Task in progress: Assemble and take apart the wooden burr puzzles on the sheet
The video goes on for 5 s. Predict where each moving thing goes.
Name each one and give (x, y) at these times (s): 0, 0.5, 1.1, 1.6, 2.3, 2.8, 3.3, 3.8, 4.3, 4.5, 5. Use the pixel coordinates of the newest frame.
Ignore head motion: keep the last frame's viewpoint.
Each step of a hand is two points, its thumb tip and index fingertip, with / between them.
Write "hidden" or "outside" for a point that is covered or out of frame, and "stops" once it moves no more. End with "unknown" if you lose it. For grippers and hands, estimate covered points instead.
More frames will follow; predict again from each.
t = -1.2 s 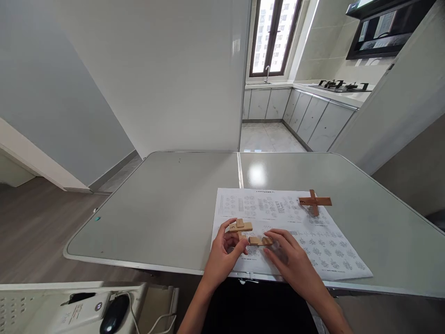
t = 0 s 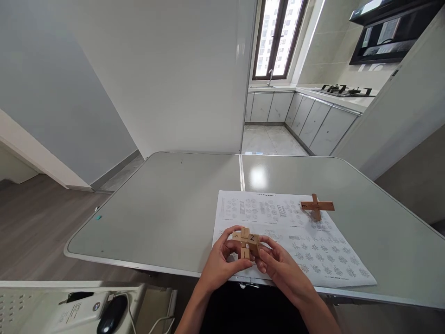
light wooden burr puzzle: (245, 242) (246, 240) (253, 248) (250, 247) (251, 250) (295, 233) (332, 228) (338, 228) stops
left hand: (253, 264)/(243, 228) (257, 256)/(243, 227) (265, 273)/(255, 236) (264, 269)/(251, 233) (262, 270)/(249, 235) (259, 261)/(250, 229) (259, 257)/(255, 237) (257, 252)/(256, 240) (254, 246)/(255, 239) stops
right hand: (259, 247)/(253, 243) (265, 241)/(251, 236) (263, 240)/(251, 236) (266, 244)/(256, 236) (264, 245)/(253, 245) (308, 232)/(300, 231) (346, 230)/(342, 235) (323, 240)/(318, 241) (300, 241)/(297, 248) stops

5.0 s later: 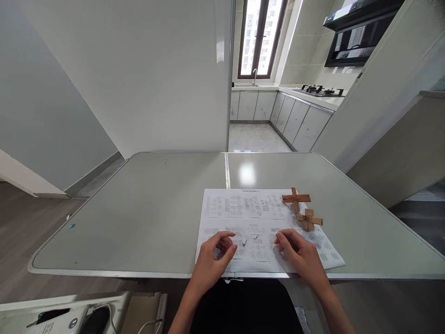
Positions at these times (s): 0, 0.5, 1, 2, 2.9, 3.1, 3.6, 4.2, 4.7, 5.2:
reddish-brown wooden cross puzzle: (296, 199) (296, 199) (296, 199) (296, 197) (236, 247) (227, 253) (226, 248) stops
left hand: (237, 244)/(238, 237) (237, 244)/(238, 237) (236, 245)/(237, 238) (236, 245)/(237, 239) (228, 257)/(229, 226) (219, 278)/(235, 235) (232, 279)/(228, 230) (236, 281)/(230, 230) stops
right hand: (279, 234)/(277, 242) (279, 235)/(277, 242) (278, 235)/(277, 242) (292, 195)/(294, 192) (246, 254)/(251, 274) (235, 265)/(244, 284) (232, 257)/(235, 272) (236, 257)/(237, 271) (236, 257)/(239, 271) (238, 260)/(238, 271)

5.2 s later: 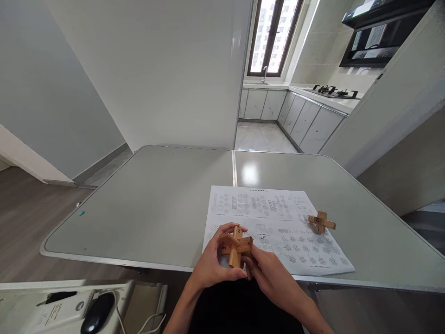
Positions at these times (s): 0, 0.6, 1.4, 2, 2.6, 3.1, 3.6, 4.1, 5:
reddish-brown wooden cross puzzle: (236, 245) (237, 243) (241, 244) (244, 240) (249, 197) (235, 194) stops
reddish-brown slotted wooden piece: hidden hidden hidden hidden (224, 211) (219, 195) hidden hidden hidden
left hand: (248, 280)/(241, 227) (253, 268)/(238, 224) (260, 274)/(245, 225) (254, 262)/(251, 247) (227, 206)/(226, 201) (222, 193)/(225, 191) (235, 200)/(230, 182) (240, 214)/(235, 182) (239, 210)/(236, 185)
right hand: (246, 257)/(245, 267) (259, 235)/(250, 239) (252, 240)/(249, 243) (255, 236)/(250, 236) (257, 196)/(255, 198) (242, 193)/(240, 194) (244, 192)/(242, 194) (243, 194)/(239, 195) (247, 189)/(241, 193)

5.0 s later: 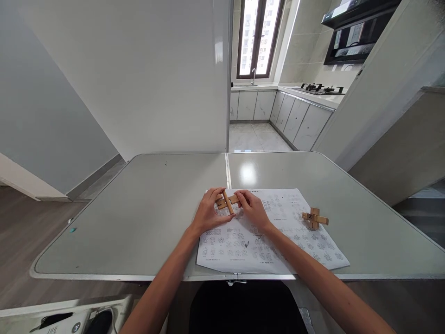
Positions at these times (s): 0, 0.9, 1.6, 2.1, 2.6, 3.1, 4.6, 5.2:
light wooden burr puzzle: (314, 219) (314, 219) (314, 219) (314, 219) (314, 219) (314, 219) (312, 218) (274, 231)
reddish-brown wooden cross puzzle: (228, 202) (229, 203) (224, 203) (224, 208) (222, 208) (217, 203) stops
reddish-brown notched wooden piece: hidden (234, 199) (238, 199) (240, 199) (236, 205) (226, 211) (223, 203) (221, 205)
left hand: (233, 215)/(228, 190) (235, 217)/(228, 192) (232, 214)/(224, 188) (228, 219)/(232, 193) (224, 217)/(227, 193) (218, 201)/(216, 189) (216, 203)/(220, 197) (258, 237)/(259, 220)

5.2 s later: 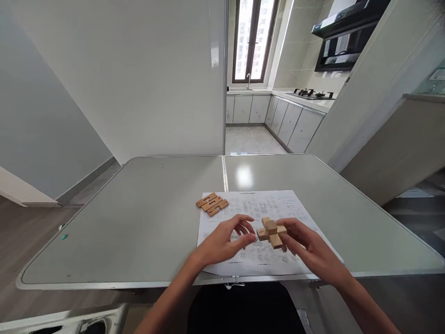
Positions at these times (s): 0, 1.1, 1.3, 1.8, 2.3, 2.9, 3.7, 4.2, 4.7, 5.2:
light wooden burr puzzle: (271, 232) (258, 251) (260, 253) (257, 249) (251, 243) (245, 236) (255, 224) (262, 254) (250, 232) (238, 231)
light notched wooden piece: hidden hidden hidden hidden hidden hidden hidden (253, 228) (234, 234) (234, 234)
left hand: (256, 239)/(257, 222) (273, 273)/(260, 239) (275, 278)/(260, 246) (274, 266)/(263, 251) (268, 258)/(261, 246) (263, 250)/(248, 245) (258, 241)/(250, 233) (247, 236)/(244, 248) (223, 233)/(219, 225) (227, 243)/(223, 224)
right hand: (282, 233)/(274, 227) (270, 253)/(260, 243) (269, 253)/(262, 247) (267, 251)/(263, 245) (260, 245)/(256, 239) (255, 234)/(249, 230) (265, 228)/(257, 223) (266, 256)/(260, 265) (257, 234)/(255, 236) (242, 236)/(243, 237)

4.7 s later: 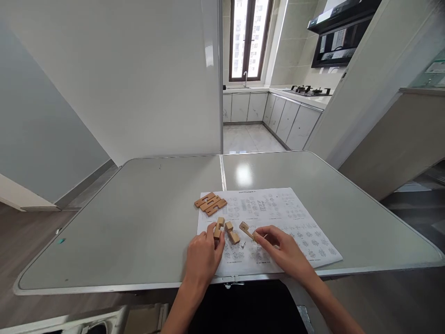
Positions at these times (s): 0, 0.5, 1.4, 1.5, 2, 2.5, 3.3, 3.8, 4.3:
light wooden burr puzzle: (248, 232) (237, 231) (227, 230) (226, 228) (225, 223) (230, 224) (213, 216) stops
light notched wooden piece: (232, 233) (232, 233) (230, 227) (231, 226) (233, 225) (234, 224) (219, 216) stops
left hand: (221, 233)/(217, 225) (225, 243)/(221, 224) (229, 237)/(224, 218) (226, 236)/(223, 216) (229, 233)/(225, 211) (232, 232)/(233, 232) (203, 225)/(196, 224) (196, 235)/(191, 242) (198, 235)/(191, 242)
right hand: (255, 233)/(253, 236) (240, 236)/(241, 236) (268, 241)/(263, 241) (266, 241)/(262, 242) stops

